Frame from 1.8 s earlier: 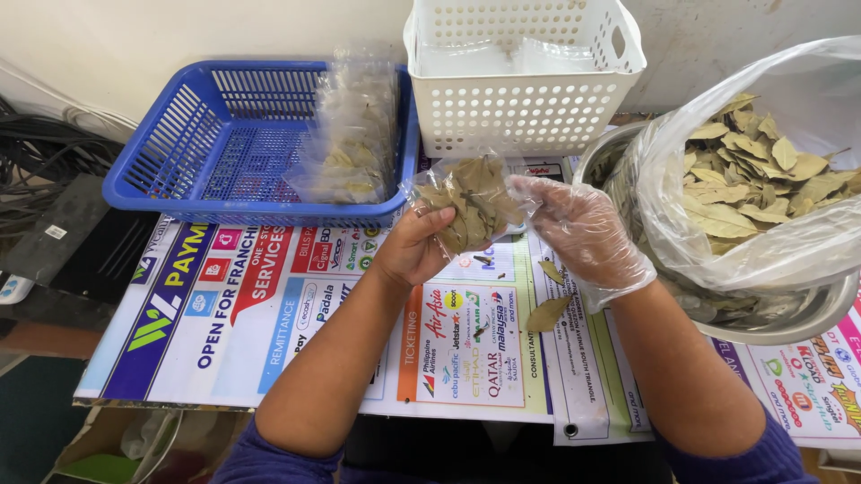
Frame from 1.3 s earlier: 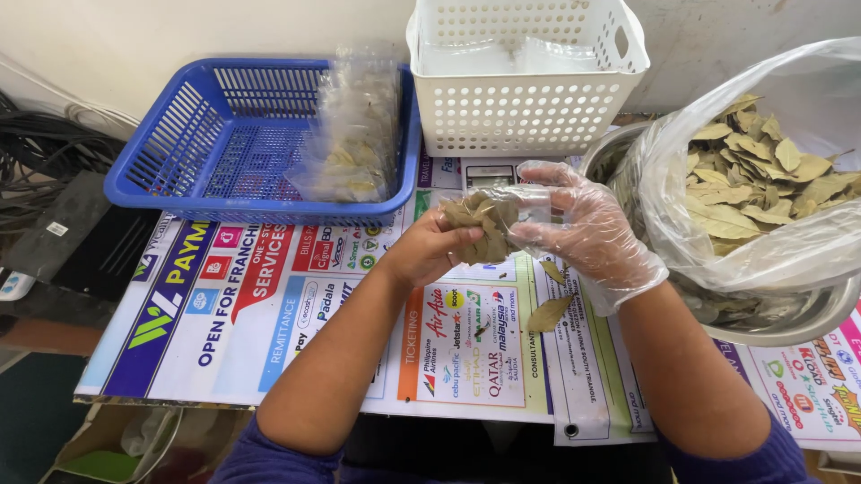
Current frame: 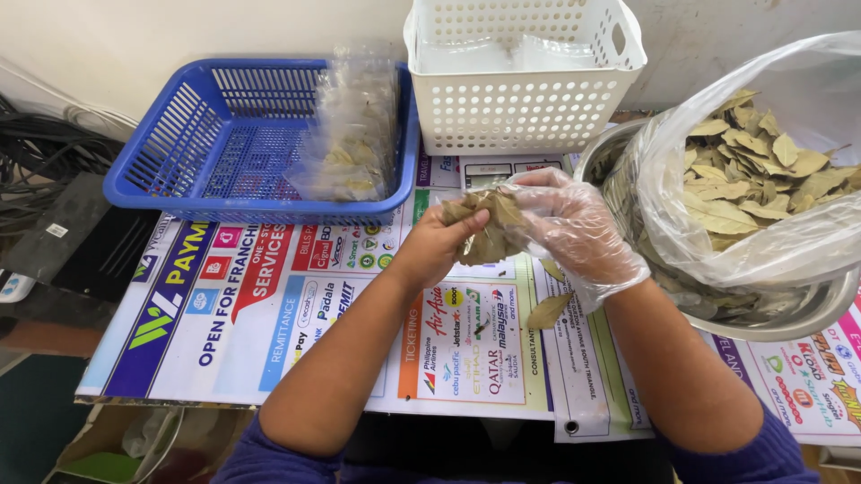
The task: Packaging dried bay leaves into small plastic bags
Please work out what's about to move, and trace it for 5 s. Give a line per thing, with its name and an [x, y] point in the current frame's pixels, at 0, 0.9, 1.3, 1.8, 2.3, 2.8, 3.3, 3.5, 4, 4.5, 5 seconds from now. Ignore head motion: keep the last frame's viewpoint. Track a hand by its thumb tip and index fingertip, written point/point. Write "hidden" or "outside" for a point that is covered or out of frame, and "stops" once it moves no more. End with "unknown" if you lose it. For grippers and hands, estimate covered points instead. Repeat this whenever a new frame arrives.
left hand: [497, 208]/[503, 209] [486, 214]/[499, 208] [484, 211]/[497, 205] [492, 214]/[500, 211] [495, 214]/[506, 204] [481, 216]/[494, 184] [482, 214]/[489, 185] [483, 218]/[491, 186] [501, 236]/[513, 206] [478, 217]/[493, 187] [485, 227]/[501, 190]
right hand: [506, 205]/[508, 198] [510, 234]/[507, 237] [509, 235]/[513, 228] [508, 239]/[502, 234] [500, 238]/[499, 237] [512, 220]/[518, 225] [532, 197]/[535, 190] [529, 197]/[530, 186] [504, 216]/[505, 206] [534, 226]/[530, 222] [530, 222]/[534, 217]

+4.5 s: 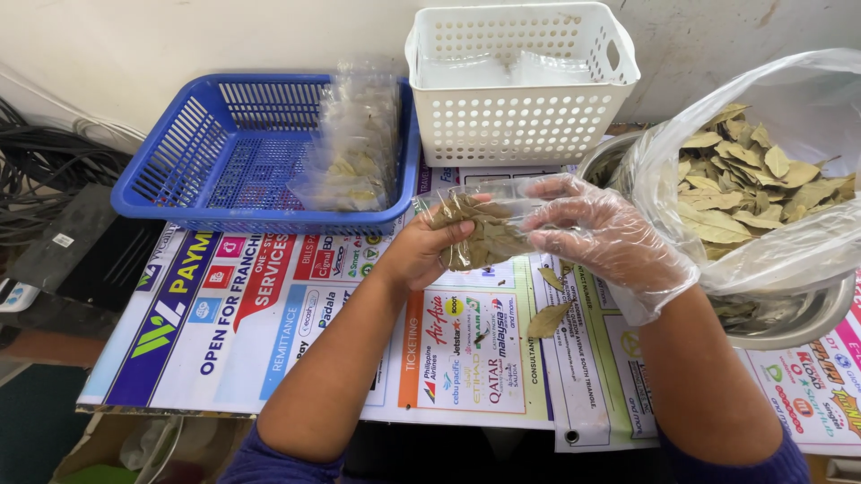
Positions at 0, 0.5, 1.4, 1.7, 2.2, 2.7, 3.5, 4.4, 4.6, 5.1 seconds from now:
small clear bag filled with bay leaves: [483, 227] [488, 230] [492, 235] [487, 235] [470, 219] [470, 217] [460, 240] [353, 177] stops
left hand: [476, 227]/[490, 198] [483, 237]/[497, 201] [489, 239]/[498, 215] [489, 229]/[498, 209] [478, 223]/[486, 186] [474, 219]/[482, 186] [442, 242]/[452, 221] [332, 212]/[300, 146] [367, 209]/[311, 114] [367, 179]/[304, 102]
right hand: [530, 236]/[526, 232] [526, 232]/[530, 227] [521, 211]/[538, 216] [523, 204]/[519, 202] [506, 222]/[507, 224] [514, 234]/[522, 188] [546, 198]/[557, 155] [532, 207]/[539, 165] [528, 210]/[537, 165] [525, 210]/[530, 166]

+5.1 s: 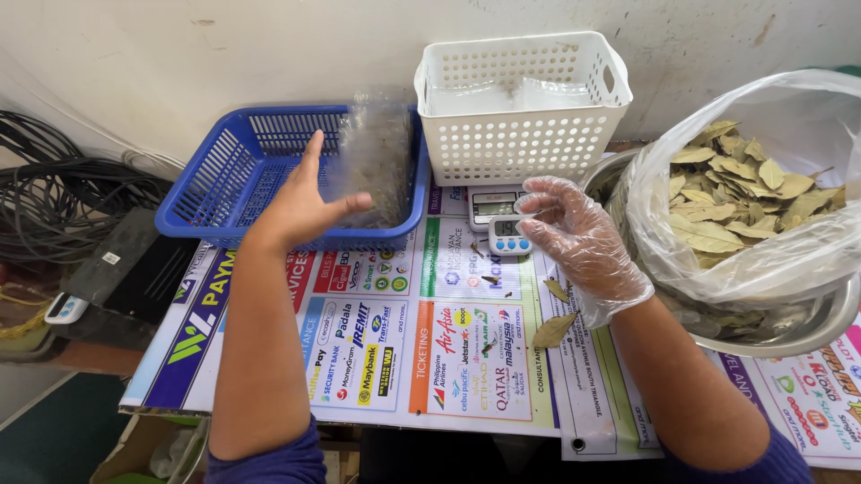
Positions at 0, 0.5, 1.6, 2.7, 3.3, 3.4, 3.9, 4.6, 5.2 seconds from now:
small clear plastic bag: hidden hidden hidden [503, 211] [515, 230] [518, 241] [517, 243] [507, 251] [507, 261]
left hand: [377, 199]/[321, 131] [337, 141]/[338, 167] [506, 115]/[501, 109] [483, 230]/[489, 221] [498, 251]/[495, 238] [498, 252]/[497, 238] [495, 249]/[493, 234] [481, 221]/[486, 219] [512, 289]/[513, 203]
right hand: [522, 225]/[527, 184] [509, 240]/[508, 204] [493, 305]/[487, 279] [522, 265]/[533, 222] [548, 252]/[568, 217] [544, 247]/[563, 215] [532, 267]/[554, 226] [533, 267]/[507, 243] [521, 276]/[512, 255]

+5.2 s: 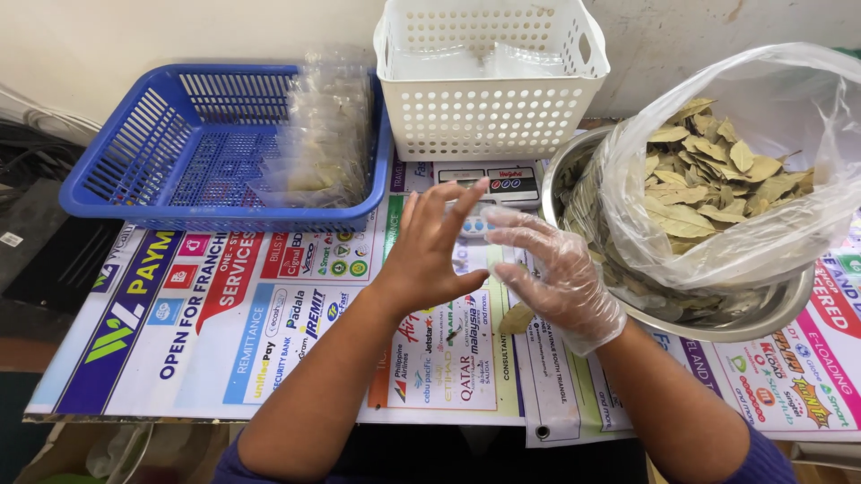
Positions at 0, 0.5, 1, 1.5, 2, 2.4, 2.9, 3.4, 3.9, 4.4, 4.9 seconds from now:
left hand: [482, 273]/[486, 182] [490, 294]/[491, 191] [490, 294]/[483, 189] [487, 287]/[480, 186] stops
right hand: [494, 262]/[484, 239] [509, 259]/[506, 250] [777, 129]/[797, 117] [652, 175]/[695, 122] [727, 149]/[710, 119] [724, 126]/[723, 173] [660, 174]/[661, 140] [740, 106]/[712, 81] [749, 166]/[718, 128] [718, 186]/[686, 165] [735, 185]/[727, 181]

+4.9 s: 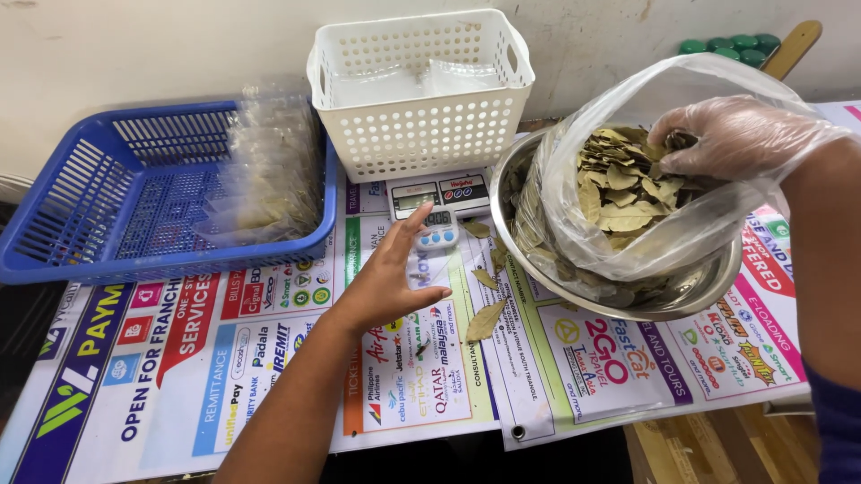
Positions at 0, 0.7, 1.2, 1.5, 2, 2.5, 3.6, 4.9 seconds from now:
small clear plastic bag: [426, 255] [432, 253] [430, 258] [444, 274] [451, 276] [451, 276] [434, 261] [435, 221]
handful of dried bay leaves: [681, 148] [683, 143] [713, 109] [589, 110] [494, 177] [469, 194] stops
left hand: [447, 295]/[432, 205] [444, 293]/[428, 202] [449, 299]/[431, 202] [458, 318]/[455, 222] [422, 276]/[470, 249] [418, 267]/[470, 249] [398, 261]/[454, 238] [396, 231]/[422, 205]
right hand: [663, 167]/[657, 163] [696, 168]/[677, 124] [731, 120]/[726, 98] [587, 159]/[590, 126] [483, 210]/[501, 173] [472, 227]/[487, 199] [465, 224]/[476, 209] [475, 213]/[482, 199]

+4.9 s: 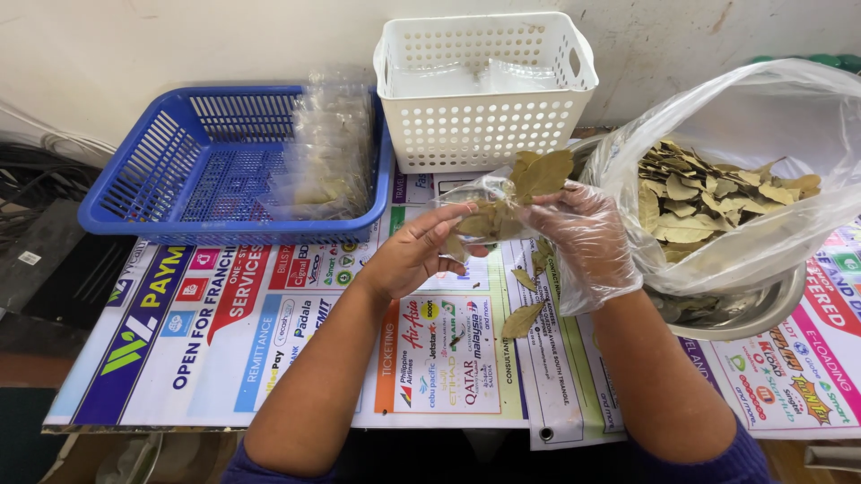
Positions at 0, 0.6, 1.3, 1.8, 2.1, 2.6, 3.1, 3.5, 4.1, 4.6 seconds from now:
small clear plastic bag: [482, 218] [484, 220] [486, 230] [482, 242] [480, 236] [477, 238] [482, 235] [482, 245] [477, 245] [461, 233]
handful of dried bay leaves: [513, 199] [487, 227] [490, 233] [482, 243] [480, 236] [474, 237] [478, 236] [478, 246] [473, 246] [456, 235]
left hand: [443, 224]/[470, 201] [437, 217]/[465, 200] [465, 244]/[483, 210] [474, 256]/[488, 229] [459, 239]/[473, 226] [461, 235]/[475, 229] [459, 239]/[479, 228] [472, 247]/[491, 232] [470, 247]/[486, 236] [449, 231]/[473, 226]
right hand: [522, 214]/[529, 201] [519, 207]/[517, 198] [512, 208]/[513, 196] [495, 225]/[502, 220] [508, 210]/[516, 208] [491, 252]/[499, 236] [503, 234]/[506, 230] [480, 241]/[490, 222] [482, 232]/[492, 226] [710, 152]/[722, 149]

